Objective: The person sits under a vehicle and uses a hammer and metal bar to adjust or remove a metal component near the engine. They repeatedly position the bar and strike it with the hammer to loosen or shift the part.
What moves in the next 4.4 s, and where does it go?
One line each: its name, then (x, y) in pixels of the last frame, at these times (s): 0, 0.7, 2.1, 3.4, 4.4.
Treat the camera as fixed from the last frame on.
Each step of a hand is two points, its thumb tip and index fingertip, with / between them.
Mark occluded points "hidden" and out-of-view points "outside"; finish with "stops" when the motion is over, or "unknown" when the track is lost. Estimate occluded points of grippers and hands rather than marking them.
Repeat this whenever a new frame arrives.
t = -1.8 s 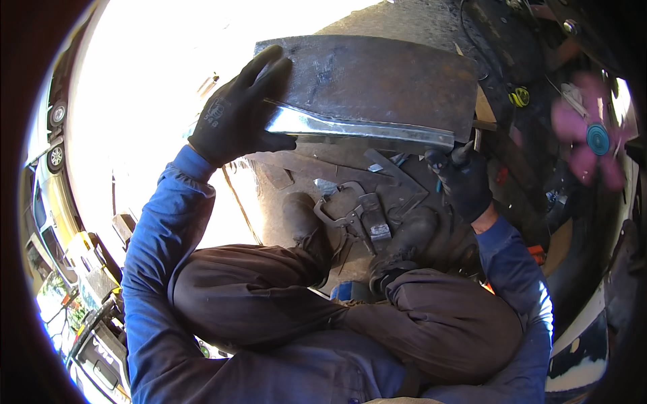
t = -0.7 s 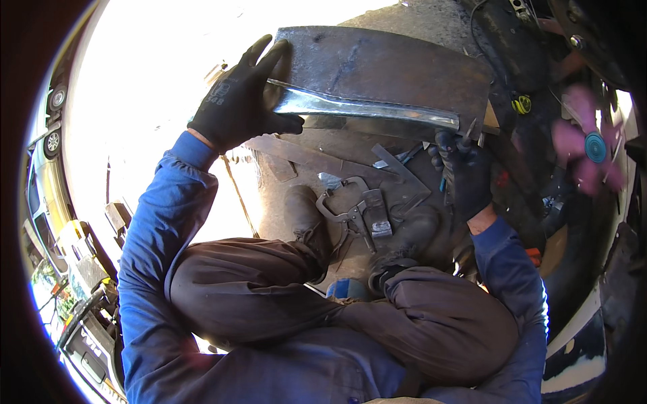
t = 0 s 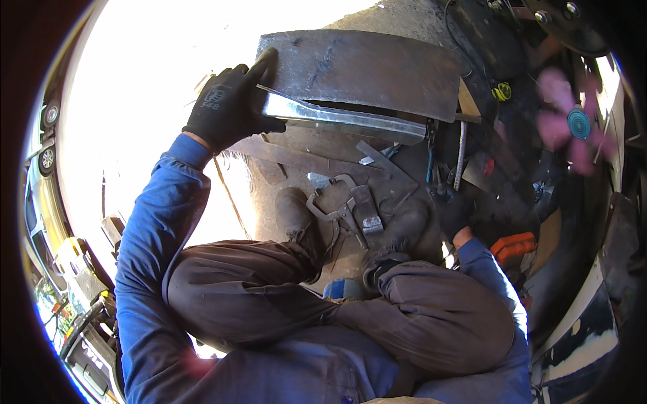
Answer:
shiny tapered sheet-metal panel: (339, 116) (329, 120) (291, 246) (387, 101) (333, 228)
flat wooden board: hidden hidden hidden (224, 220) (325, 39)
left hand: (270, 122)/(273, 49) (264, 130)/(261, 58) (180, 199)/(78, 141) (234, 251)/(234, 245) (234, 61)/(264, 34)
right hand: (431, 192)/(431, 188) (434, 213)/(441, 209) (399, 301)/(408, 276) (440, 229)/(443, 213) (375, 291)/(380, 261)

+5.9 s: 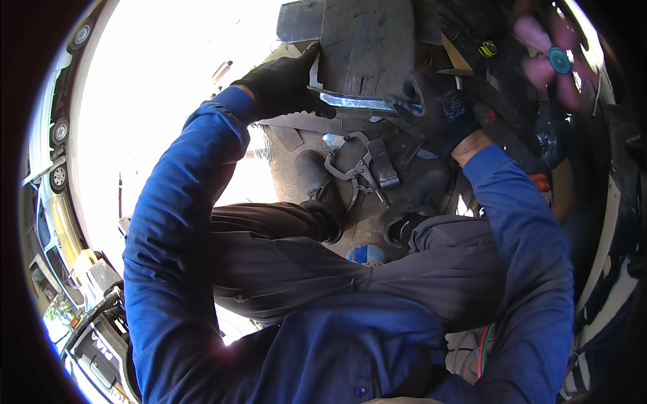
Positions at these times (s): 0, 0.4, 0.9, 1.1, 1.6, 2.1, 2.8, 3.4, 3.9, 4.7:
shiny tapered sheet-metal panel: (354, 101) (359, 94) (372, 79) (377, 81) (378, 57) (380, 55) (384, 51) (387, 59) (402, 56) (403, 52)
flat wooden board: (366, 45) (364, 41) (372, 20) (372, 18) outside outside outside (383, 3) outside (398, 16)
left hand: (326, 100)/(322, 46) (315, 91)/(320, 36) (327, 81)/(334, 21) (327, 85)/(344, 26) (331, 61)/(345, 8) (331, 59)/(345, 5) (342, 55)/(356, 8) (350, 65)/(358, 9) (393, 62)/(412, 29) (396, 63)/(408, 27)
right hand: (392, 105)/(409, 84) (402, 114)/(421, 63) (415, 99)/(420, 62) (410, 97)/(414, 62) (413, 71)/(422, 44) (416, 67)/(418, 43) (428, 58)/(431, 43) (425, 71)/(429, 48) (421, 72)/(429, 47) (446, 126)/(449, 119)

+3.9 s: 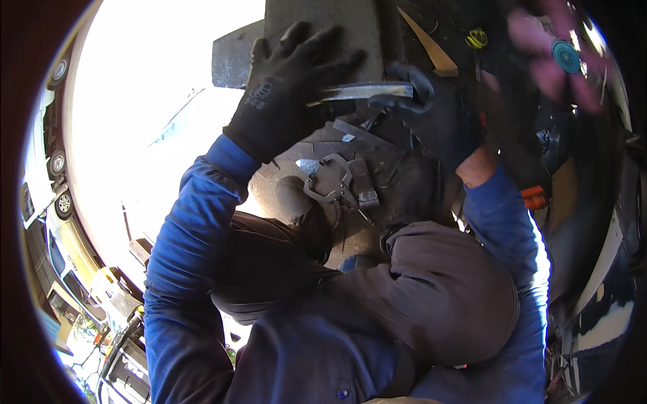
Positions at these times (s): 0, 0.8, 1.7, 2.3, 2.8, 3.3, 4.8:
shiny tapered sheet-metal panel: (354, 92) (353, 90) (354, 88) (342, 91) (225, 108) (220, 107) (238, 103)
flat wooden board: (323, 20) (339, 42) (342, 35) outside (343, 42) (321, 18) (317, 1)
locking C-clamp pliers: (338, 188) (338, 188) (338, 188) (335, 183) (342, 177) (341, 177) (461, 152)
right hand: (381, 107)/(391, 68) (430, 139)/(434, 129) (374, 197)/(369, 188) (359, 211)/(351, 206) (353, 197)/(352, 183) (348, 188)/(338, 180) (477, 177)/(460, 173)

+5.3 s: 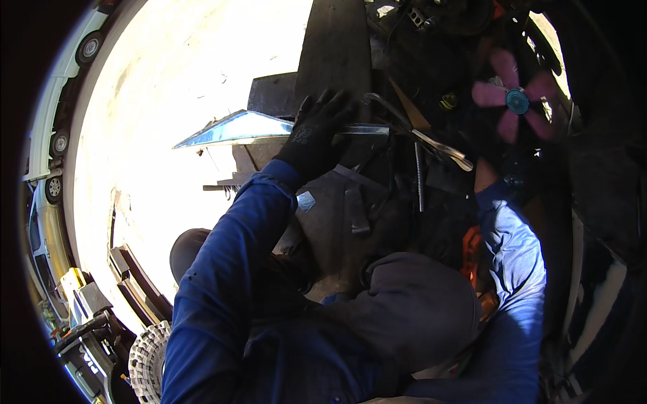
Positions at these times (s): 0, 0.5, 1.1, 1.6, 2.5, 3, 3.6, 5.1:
shiny tapered sheet-metal panel: (268, 126) (267, 128) (270, 128) (278, 129) (277, 130) (278, 131) (273, 132) (270, 146)
flat wooden board: (335, 56) (330, 46) (332, 48) (329, 48) (330, 50) (330, 49) (326, 52) (330, 72)
locking C-clamp pliers: (420, 134) (409, 123) (409, 124) (404, 121) (404, 121) (405, 123) stops
left hand: (346, 138)/(355, 106) (354, 115)/(349, 91) (359, 107)/(358, 87) (359, 106)/(359, 90) (360, 107)/(358, 88) (358, 109)/(362, 91) (365, 110)/(360, 93) (354, 138)/(353, 113)
right hand: (442, 136)/(433, 136) (431, 127)/(420, 132) (445, 132)/(438, 131) (460, 153)/(456, 141) (443, 158)/(442, 146) (450, 133)/(448, 120) (354, 29)/(361, 22) (356, 55)/(356, 43)

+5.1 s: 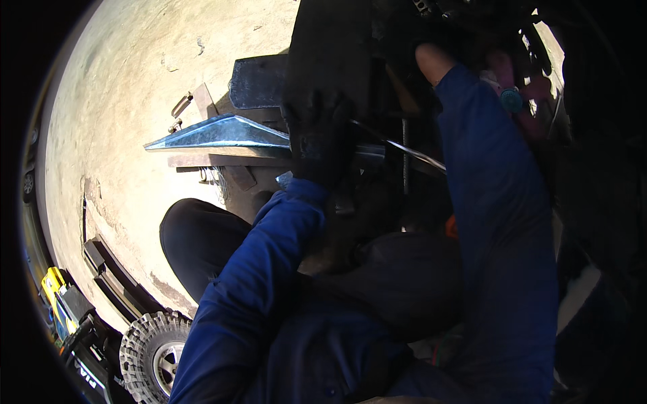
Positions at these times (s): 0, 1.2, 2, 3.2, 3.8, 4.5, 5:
flat wooden board: (330, 59) (331, 51) (334, 42) stops
locking C-clamp pliers: (394, 144) (401, 120) stops
left hand: (348, 130)/(350, 105) (366, 113)/(334, 73) (352, 90)/(353, 77) stops
right hand: (362, 44)/(360, 28) (398, 136)/(400, 128) (421, 129)/(422, 121) (445, 156)/(440, 141) (446, 155)/(442, 141) (447, 162)/(442, 151) (446, 162)/(441, 154)

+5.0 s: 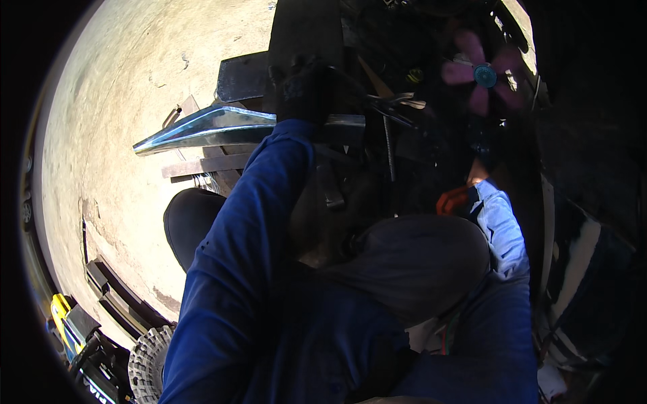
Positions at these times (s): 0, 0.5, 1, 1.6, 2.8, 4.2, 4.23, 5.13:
flat wooden board: (306, 35) (306, 38) (305, 37) (306, 41) (306, 51) stops
locking C-clamp pliers: (376, 100) (376, 101) (382, 103) (384, 99) (383, 98) (354, 84) (353, 84) (391, 103)
left hand: (327, 78)/(328, 65) (331, 78)/(333, 66) (328, 77)/(329, 62) (330, 77)/(329, 66) (381, 106)/(388, 95) (395, 101)/(397, 94) stops
right hand: (429, 138)/(423, 131) (410, 115)/(400, 109) (392, 115)/(381, 114) (390, 119)/(388, 113) (392, 116)/(393, 105) (402, 123)/(399, 117) (401, 123)/(398, 117) (454, 154)/(450, 144)

